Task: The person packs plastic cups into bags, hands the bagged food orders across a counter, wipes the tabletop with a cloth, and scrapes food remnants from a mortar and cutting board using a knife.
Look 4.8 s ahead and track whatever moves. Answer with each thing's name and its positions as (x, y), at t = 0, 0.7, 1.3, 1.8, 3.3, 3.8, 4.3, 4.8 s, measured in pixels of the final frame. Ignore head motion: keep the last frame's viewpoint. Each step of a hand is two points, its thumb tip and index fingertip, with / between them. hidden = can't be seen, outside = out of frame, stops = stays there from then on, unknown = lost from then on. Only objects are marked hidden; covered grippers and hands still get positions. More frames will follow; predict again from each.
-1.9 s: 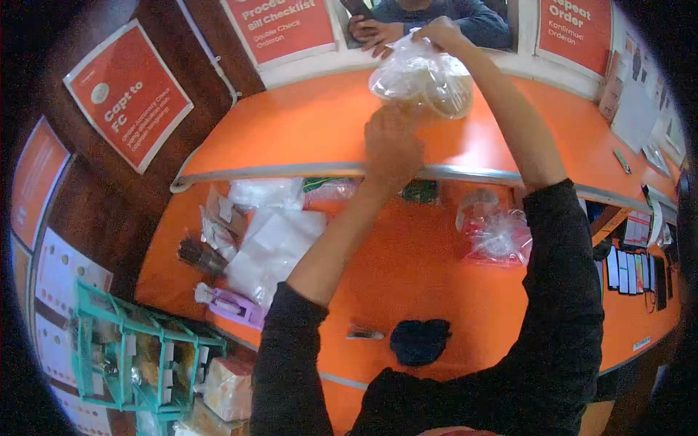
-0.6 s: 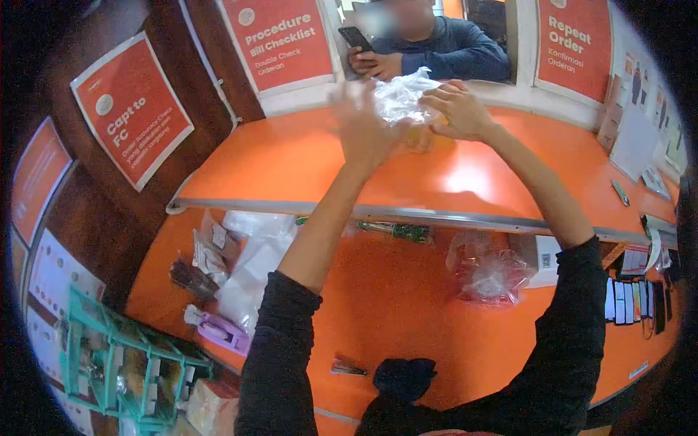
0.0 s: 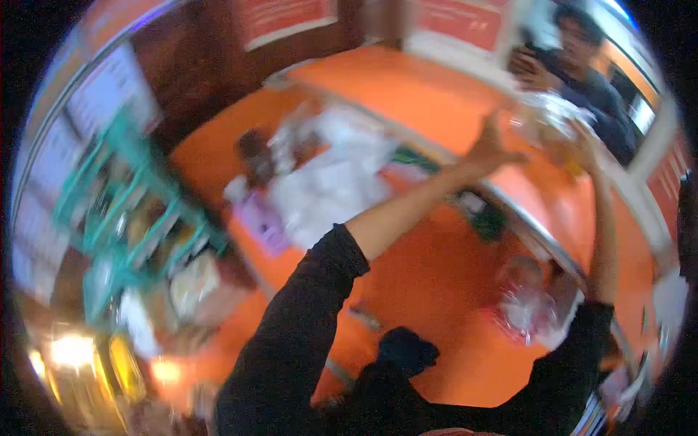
bag of orange and white food boxes: (199, 289) (195, 295) (233, 310) (625, 217) hidden (631, 204) (631, 204) hidden
large bag of green food boxes: (158, 332) (158, 332) (158, 332) (158, 332) (138, 334) (137, 361) (584, 204) (642, 244)
left hand: (525, 163)/(500, 105) (148, 332)/(131, 328) (140, 346)/(130, 342) (204, 345)/(186, 335) (160, 362)/(161, 350) (165, 373)/(171, 362) (473, 223)/(470, 180) (606, 268)/(596, 227)
right hand: (567, 140)/(569, 118) (191, 296)/(189, 270) (216, 294)/(227, 270) (658, 166)/(655, 161) (140, 326)/(141, 315) (132, 335)/(136, 320) unknown

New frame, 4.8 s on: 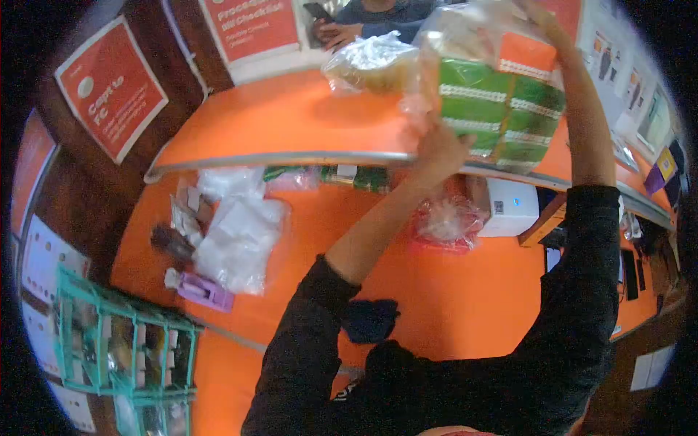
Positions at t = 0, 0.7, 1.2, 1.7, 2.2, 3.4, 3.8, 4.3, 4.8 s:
large bag of green food boxes: (493, 96) (385, 304) stops
left hand: (466, 140)/(432, 117) (308, 399)/(304, 395) outside outside outside outside outside outside outside
right hand: (502, 51)/(497, 41) (176, 356)/(162, 349) outside/(254, 433) (273, 425)/(272, 419) (277, 400)/(278, 396) outside outside outside outside

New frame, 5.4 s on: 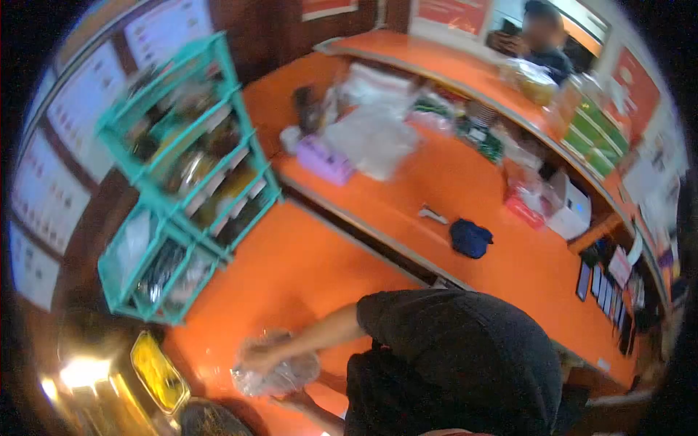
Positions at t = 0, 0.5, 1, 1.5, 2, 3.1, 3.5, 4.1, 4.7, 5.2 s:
clear bag of cups with straws: (277, 365) (462, 132) (534, 94) (536, 94) (531, 101) stops
dark blue cloth: (470, 238) (470, 238) (470, 238) (470, 238) (470, 238) (471, 239) (487, 194) (488, 192) (491, 192) (453, 214)
small metal stapler: (433, 215) (433, 215) (433, 215) (433, 215) (433, 215) (438, 221) (405, 159) (364, 145) (395, 192) (399, 229)
left hand: (260, 376)/(254, 367) (414, 184)/(419, 163) (532, 96)/(536, 97) (535, 90)/(537, 94) (520, 222)/(527, 230) (429, 223)/(435, 212) (406, 164)/(401, 156) (370, 150)/(367, 140) (403, 195)/(398, 189) (408, 228)/(405, 230)
right hand: (257, 371)/(253, 365) (468, 112)/(455, 98) (540, 73)/(537, 62) (607, 125)/(622, 127) (541, 192)/(548, 181) (468, 250)/(473, 236) (476, 184)/(484, 176) (382, 119)/(383, 118) (481, 191)/(485, 184) (433, 227)/(433, 215)

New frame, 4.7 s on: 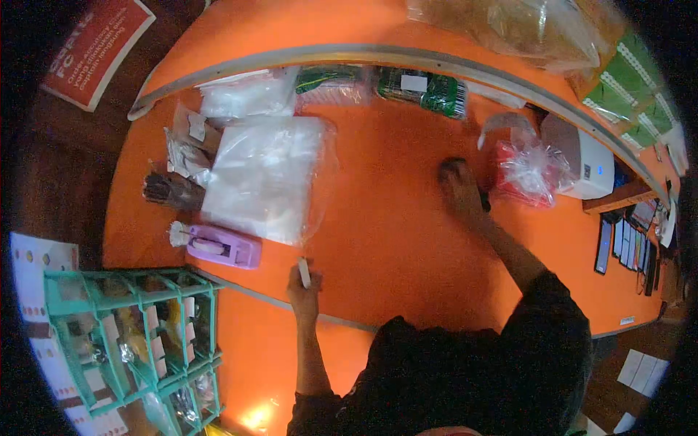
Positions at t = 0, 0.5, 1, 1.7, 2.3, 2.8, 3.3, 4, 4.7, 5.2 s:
dark blue cloth: (460, 182) (397, 277) (544, 368) (511, 197) (464, 298) outside (282, 424) (313, 393) outside (331, 429)
small metal stapler: (304, 272) (325, 344) (377, 291) (364, 270) (381, 225) stops
left hand: (316, 274)/(308, 263) (332, 341)/(333, 332) (382, 294)/(376, 280) (375, 266)/(364, 259) (397, 406)/(378, 408) outside outside outside outside outside
right hand: (444, 178)/(447, 164) (375, 296)/(370, 279) (534, 361)/(538, 361) (505, 179)/(515, 171) (448, 289)/(450, 276) outside (289, 418)/(286, 415) (321, 390)/(316, 383) (302, 428)/(294, 424) (337, 421)/(330, 418)

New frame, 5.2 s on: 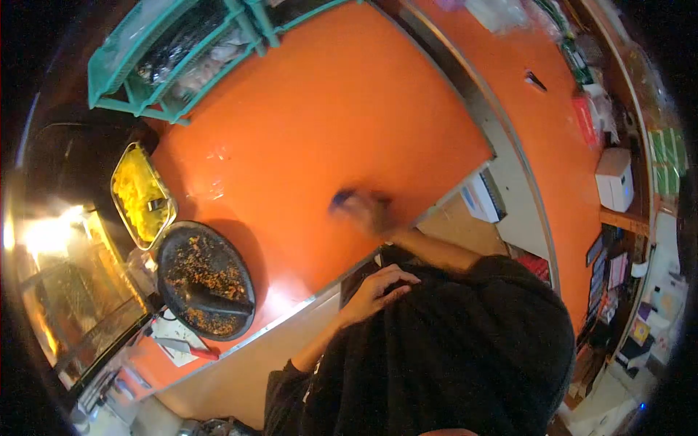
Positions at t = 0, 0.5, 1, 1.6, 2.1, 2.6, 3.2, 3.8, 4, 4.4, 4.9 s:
dark blue cloth: (356, 203) (320, 200) (193, 204) (182, 190) (177, 155) (216, 115) (190, 174) (256, 135) (235, 166) (283, 207) (269, 214)
left hand: (407, 287)/(412, 281) (388, 299)/(396, 288) (348, 301)/(350, 283) (338, 279)/(338, 262) (337, 279)/(338, 257) (344, 262)/(347, 244) (355, 252)/(354, 236) (364, 260)/(361, 244) (362, 265)/(358, 249) (356, 286)/(351, 270) (358, 310)/(356, 292)
right hand: (365, 198)/(359, 189) (333, 217)/(330, 212) (199, 210)/(195, 205) (189, 198)/(185, 193) (181, 163)/(176, 170) (222, 121)/(215, 127) (196, 178)/(193, 184) (258, 141)/(253, 144) (235, 167)/(228, 171) (280, 212)/(280, 220) (268, 214)/(260, 220)

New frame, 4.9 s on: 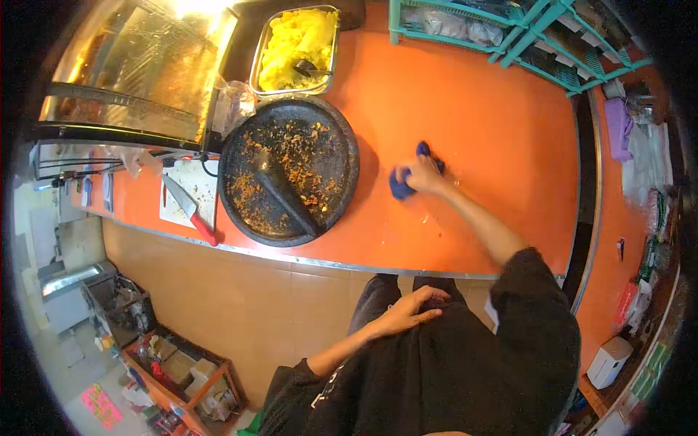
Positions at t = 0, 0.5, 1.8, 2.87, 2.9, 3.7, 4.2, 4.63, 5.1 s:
dark blue cloth: (412, 174) (374, 122) (435, 164) (530, 295) (526, 284) (383, 220) (562, 270) (401, 103) (582, 189)
left hand: (440, 312)/(445, 296) (419, 311)/(425, 296) (467, 339)/(478, 325) (458, 336)/(466, 326) (459, 337)/(466, 326) (448, 333)/(455, 315) (438, 341)/(448, 326) (466, 308)/(480, 292) (504, 285)/(508, 268)
right hand: (411, 173)/(400, 171) (366, 131)/(357, 131) (441, 169)/(430, 157) (522, 281)/(515, 277) (519, 274)/(512, 268) (378, 223)/(375, 210) (559, 239)/(562, 240) (392, 103)/(386, 93) (575, 171)/(582, 172)

